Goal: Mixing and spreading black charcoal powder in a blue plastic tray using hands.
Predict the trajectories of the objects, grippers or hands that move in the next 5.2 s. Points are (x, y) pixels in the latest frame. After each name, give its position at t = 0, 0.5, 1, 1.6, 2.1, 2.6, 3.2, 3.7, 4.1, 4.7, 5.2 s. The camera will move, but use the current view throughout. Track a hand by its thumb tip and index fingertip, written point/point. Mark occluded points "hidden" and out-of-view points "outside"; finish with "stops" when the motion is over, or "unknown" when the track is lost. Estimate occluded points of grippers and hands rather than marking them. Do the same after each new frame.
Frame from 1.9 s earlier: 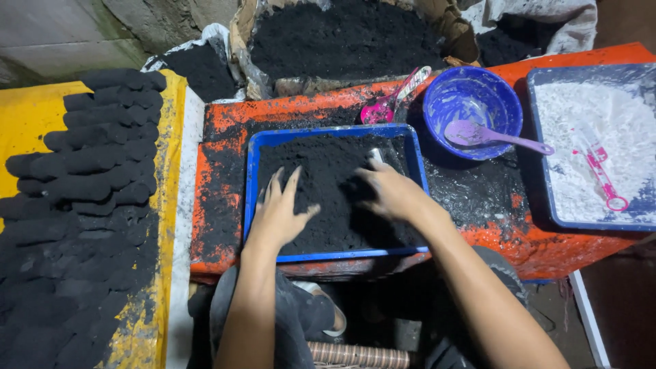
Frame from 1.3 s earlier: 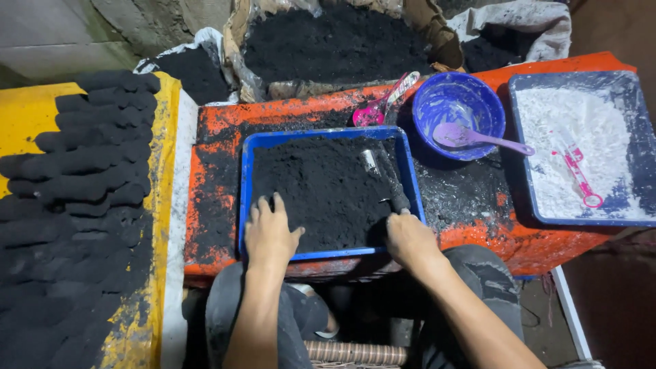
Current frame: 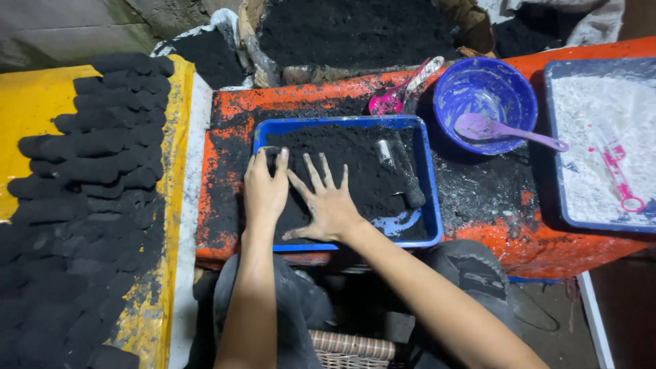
black charcoal powder mixture: (333, 179) (325, 186) stops
left hand: (283, 153)/(276, 151) (310, 185)/(284, 157) (303, 162)/(285, 139) (305, 142)/(293, 131) (314, 150)/(312, 141) (312, 158)/(314, 155) (298, 160)/(296, 160) (323, 160)/(301, 149) (309, 154)/(302, 147) (306, 159)/(306, 165) (304, 163)/(302, 161)
right hand: (288, 240)/(289, 175) (322, 177)/(312, 147) (318, 193)/(315, 139) (319, 153)/(328, 129) (327, 144)/(328, 135) (334, 150)/(332, 144) (336, 155)/(336, 147) (323, 198)/(316, 144) (322, 166)/(328, 161) (346, 166)/(348, 159) (351, 161)/(341, 146)

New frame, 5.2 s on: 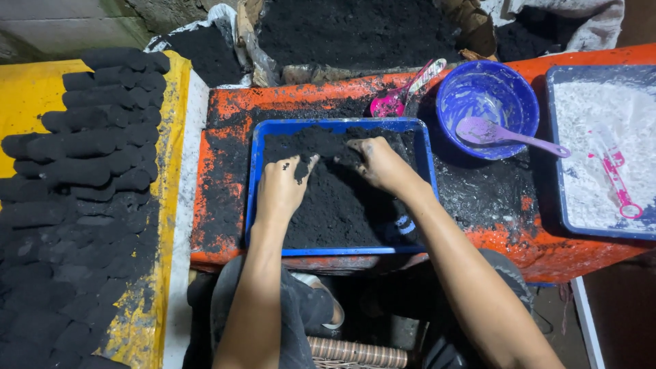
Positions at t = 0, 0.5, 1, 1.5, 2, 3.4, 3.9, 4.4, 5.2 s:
left hand: (306, 167)/(304, 165) (329, 170)/(297, 152) (311, 147)/(307, 145) (304, 153)/(301, 153) (304, 158)/(293, 145) (303, 171)/(302, 155) (298, 161)/(295, 167) (308, 176)/(286, 168) (291, 251)/(282, 174)
right hand: (354, 165)/(344, 150) (354, 218)/(339, 147) (329, 176)/(319, 154) (336, 171)/(329, 156) (330, 171)/(328, 133) (337, 164)/(336, 157) (349, 162)/(352, 160) (343, 244)/(317, 195) (328, 186)/(321, 149)

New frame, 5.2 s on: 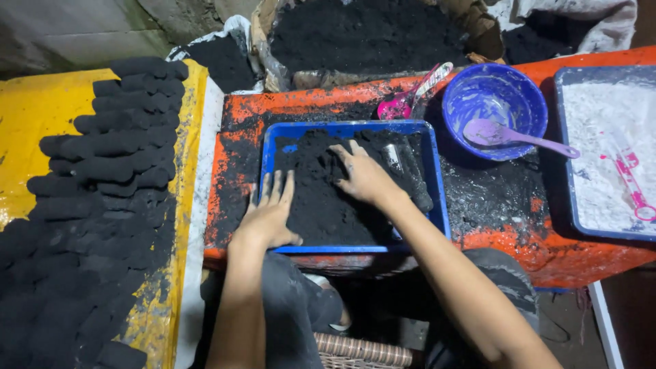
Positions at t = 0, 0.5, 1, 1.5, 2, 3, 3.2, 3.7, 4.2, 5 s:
black charcoal powder mixture: (330, 192) (331, 192) (329, 192) (332, 194) (341, 189) (348, 184) (349, 185) (347, 186) (336, 189) (342, 191)
left hand: (300, 245)/(293, 171) (292, 246)/(308, 175) (281, 241)/(307, 182) (287, 225)/(301, 193) (302, 191)/(299, 189) (355, 168)/(340, 136) (377, 155)/(363, 123) (374, 145)/(365, 118) (319, 179)/(319, 160) (328, 189)/(323, 162)
right hand: (337, 184)/(331, 149) (337, 190)/(332, 155) (336, 192)/(333, 157) (346, 204)/(333, 155) (349, 212)/(349, 216) (346, 152)/(345, 137) (339, 167)/(336, 159) (337, 160)/(328, 144) (336, 186)/(338, 156) (353, 168)/(352, 159)

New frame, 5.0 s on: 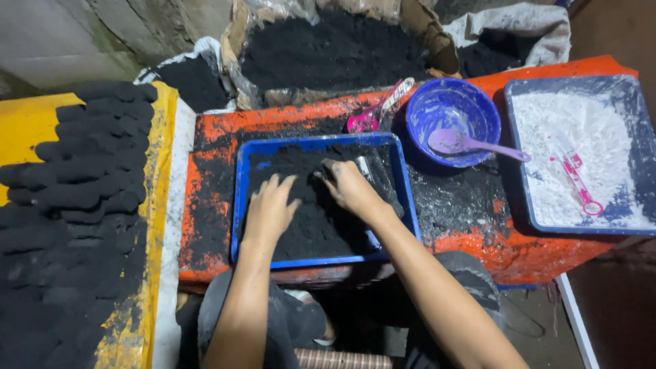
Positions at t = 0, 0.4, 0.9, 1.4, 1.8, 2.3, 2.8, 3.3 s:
left hand: (299, 201)/(293, 175) (300, 204)/(292, 175) (287, 188)/(283, 180) (291, 178)/(278, 156) (294, 191)/(294, 181) (298, 186)/(281, 167) (293, 186)/(272, 167) (290, 172)/(281, 158)
right hand: (321, 180)/(320, 171) (311, 183)/(310, 176) (318, 185)/(319, 163) (298, 210)/(294, 175) (307, 204)/(303, 190) (308, 200)/(319, 173) (304, 195)/(314, 165) (311, 177)/(307, 159)

